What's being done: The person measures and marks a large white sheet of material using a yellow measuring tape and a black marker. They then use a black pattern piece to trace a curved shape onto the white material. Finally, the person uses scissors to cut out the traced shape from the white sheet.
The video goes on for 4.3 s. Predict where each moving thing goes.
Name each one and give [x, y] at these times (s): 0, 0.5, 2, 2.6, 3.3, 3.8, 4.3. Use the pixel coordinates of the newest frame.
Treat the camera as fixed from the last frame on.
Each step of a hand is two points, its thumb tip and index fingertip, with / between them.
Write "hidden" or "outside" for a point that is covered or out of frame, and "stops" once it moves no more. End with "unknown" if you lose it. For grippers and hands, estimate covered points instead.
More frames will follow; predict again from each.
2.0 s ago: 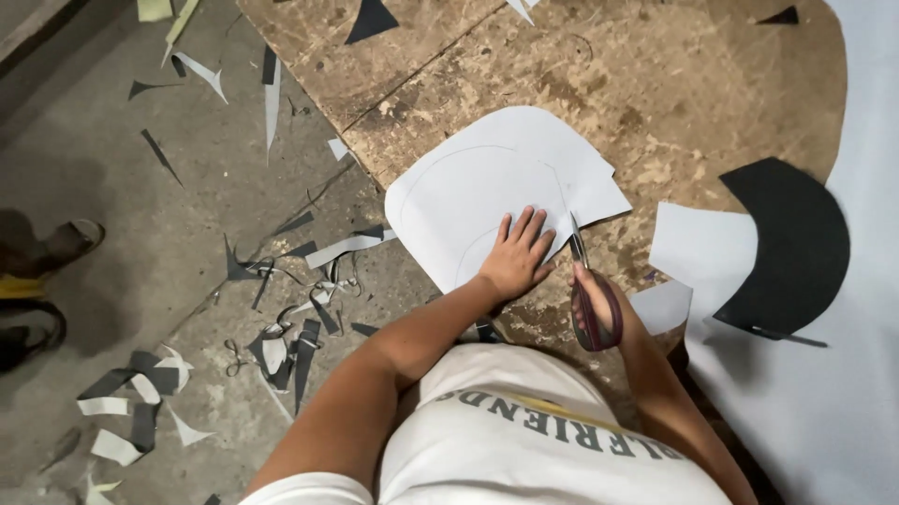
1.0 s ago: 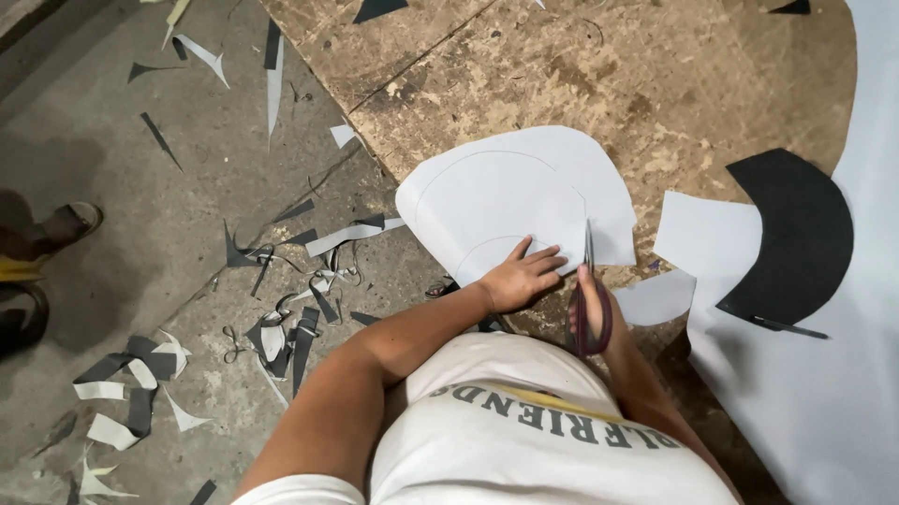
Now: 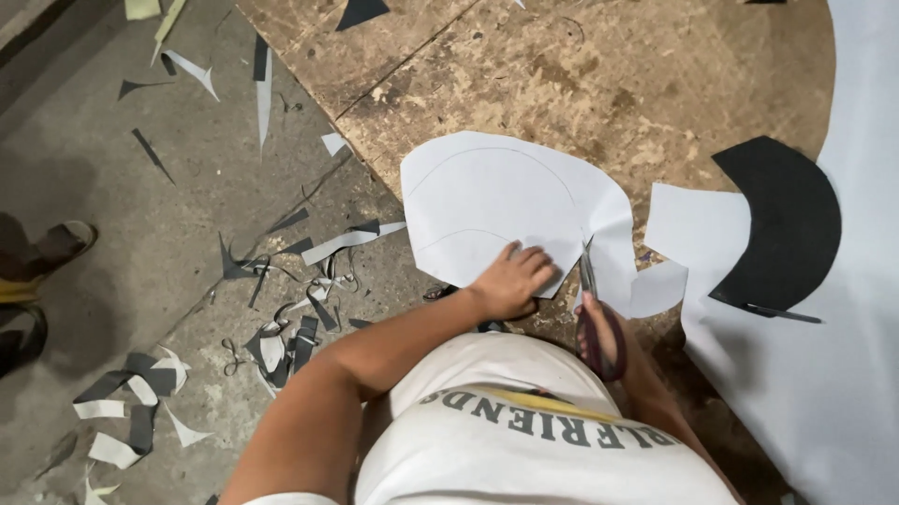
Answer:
scissors with maroon handles: [594, 311] [602, 307] [605, 318] [592, 300] [598, 305] [610, 300] [627, 291]
white piece with traced curved shape: [506, 210] [516, 209] [515, 212] [519, 208] [523, 209] [536, 212] [546, 223]
left hand: [531, 301]/[552, 270] [538, 299]/[562, 287] [515, 314]/[527, 303] [568, 294]/[569, 274] [553, 311]/[562, 299] [552, 317]/[557, 309] [545, 324]/[550, 317]
right hand: [587, 289]/[578, 314] [586, 288]/[582, 309] [599, 291]/[586, 317] [582, 279]/[570, 299] [589, 279]/[578, 303] [601, 273]/[592, 299] [613, 266]/[608, 293]

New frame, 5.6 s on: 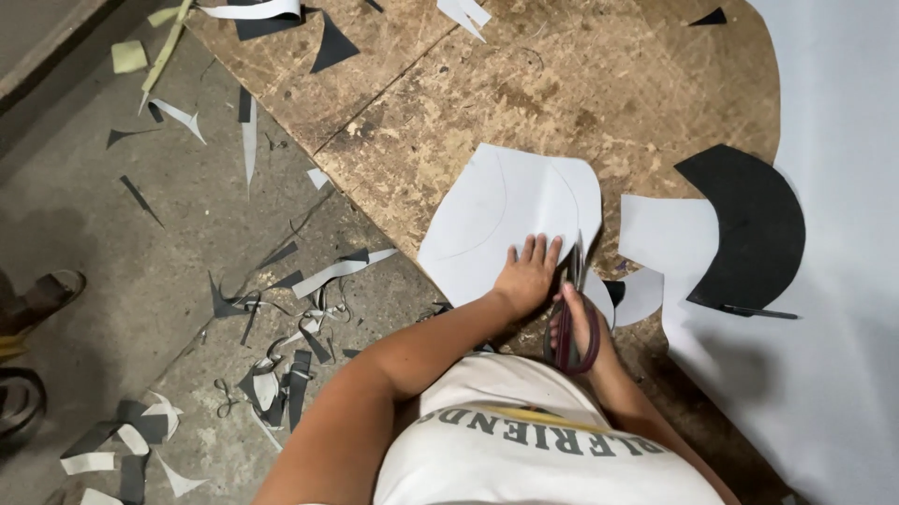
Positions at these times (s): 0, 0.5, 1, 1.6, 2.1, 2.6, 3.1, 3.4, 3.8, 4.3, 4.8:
scissors with maroon handles: [575, 306] [575, 297] [593, 305] [604, 298] [613, 285] [619, 278] [574, 317] [555, 323] [537, 302] [538, 304] [530, 307]
white piece with traced curved shape: [513, 224] [511, 231] [512, 236] [512, 236] [519, 239] [520, 248] [449, 180] [467, 177] [445, 166] [443, 165] [457, 182]
left hand: [556, 297]/[557, 240] [550, 310]/[558, 254] [545, 297]/[562, 272] [536, 303]/[560, 283] [535, 310]/[560, 294] [524, 305]/[542, 301] [395, 202]/[368, 187] [442, 201]/[436, 177] [484, 261]/[480, 249] [479, 255]/[475, 232] [487, 274]/[483, 271]
right hand: [564, 281]/[555, 298] [570, 270]/[556, 295] [583, 276]/[575, 303] [592, 272]/[589, 299] [599, 259]/[594, 288] [617, 251]/[606, 279] [559, 308]/[561, 320] [538, 318]/[543, 336] [520, 293]/[521, 308] [520, 288]/[521, 306] [509, 299]/[515, 313]

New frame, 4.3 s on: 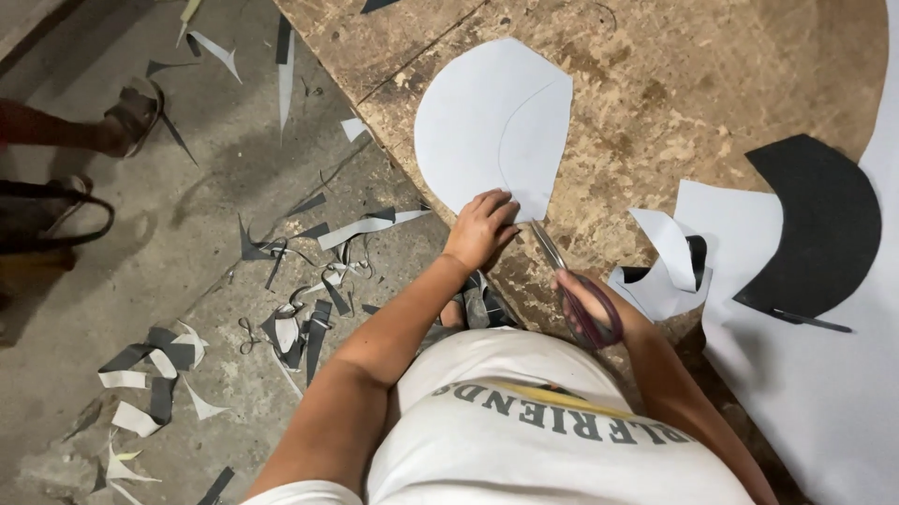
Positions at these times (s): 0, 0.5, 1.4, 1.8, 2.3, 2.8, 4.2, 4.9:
scissors with maroon handles: [575, 286] [565, 288] [564, 297] [561, 292] [564, 288] [564, 281] [581, 299] [595, 300]
white piece with traced curved shape: [492, 129] [503, 149] [510, 167] [517, 181] [521, 190] [526, 203] [539, 231] [570, 207]
left hand: [517, 229]/[516, 205] [523, 249]/[519, 246] [523, 259]/[522, 259] [529, 271]/[531, 270] [536, 283]/[540, 279] [551, 288]/[554, 284] [528, 195]/[506, 155] [546, 196]/[534, 174]
right hand: [558, 268]/[554, 287] [545, 279]/[548, 293] [543, 285]/[546, 302] [540, 280]/[546, 297] [543, 271]/[544, 290] [554, 260]/[549, 279] [571, 279]/[557, 301] [595, 292]/[569, 302]

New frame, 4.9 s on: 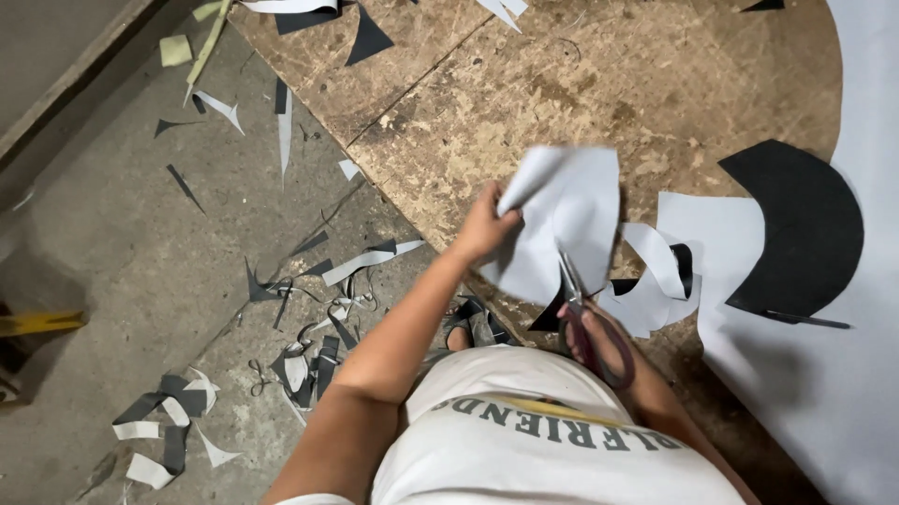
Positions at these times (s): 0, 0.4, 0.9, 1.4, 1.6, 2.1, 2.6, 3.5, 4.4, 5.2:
scissors with maroon handles: [587, 316] [599, 311] [597, 310] [602, 302] [606, 295] [609, 292] [603, 294] [664, 323] [841, 449] [830, 411]
white piece with traced curved shape: [553, 227] [577, 217] [572, 220] [575, 218] [578, 220] [581, 233] [576, 252] [608, 310] [781, 451] [797, 409]
white leaf-shaped offcut: hidden hidden hidden hidden hidden hidden hidden hidden [654, 247] [617, 218]
left hand: [529, 219]/[516, 198] [552, 246]/[539, 190] [557, 244]/[541, 188] [583, 253]/[565, 202] [583, 260]/[562, 213] [594, 261]/[576, 233] [601, 282]/[587, 259] [620, 341]/[614, 314] [632, 282]/[631, 235] [606, 238]/[578, 199]
right hand: [586, 308]/[563, 319] [579, 327]/[572, 309] [585, 321]/[570, 306] [593, 304]/[577, 295] [597, 295]/[586, 288] [604, 282]/[588, 292] [602, 274]/[586, 275] [661, 306]/[648, 292] [810, 460]/[834, 437] [812, 408]/[830, 391]

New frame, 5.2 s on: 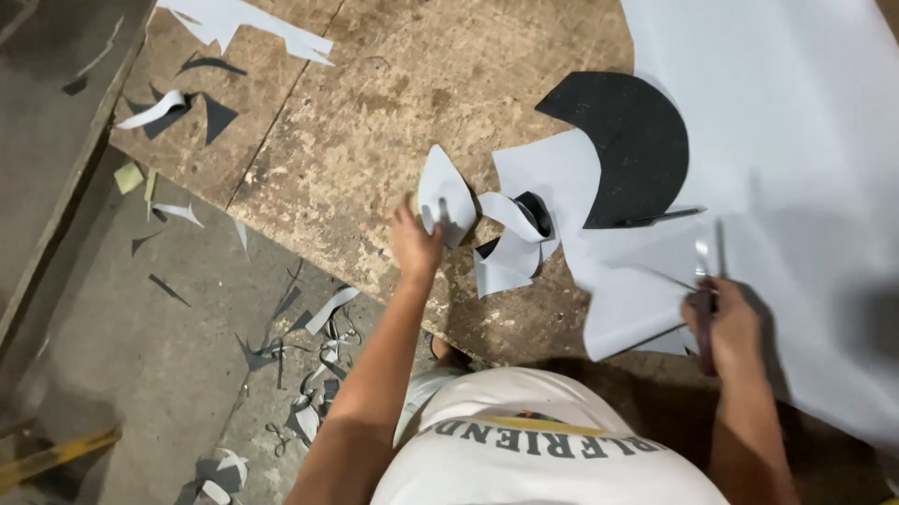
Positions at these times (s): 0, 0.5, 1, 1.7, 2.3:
scissors with maroon handles: [704, 302] [723, 327] [650, 406] [595, 337] [589, 317]
curled white and black offcut strip: [515, 217] [515, 217] [515, 217] [519, 237] [481, 207]
left hand: [439, 215]/[404, 191] [501, 180]/[499, 157] [538, 166]/[532, 162] [498, 278]/[502, 239] [431, 194]/[433, 184]
right hand: [686, 304]/[702, 283] [693, 328]/[721, 321] [639, 412]/[663, 400] [574, 343]/[599, 336] [568, 325]/[589, 316]

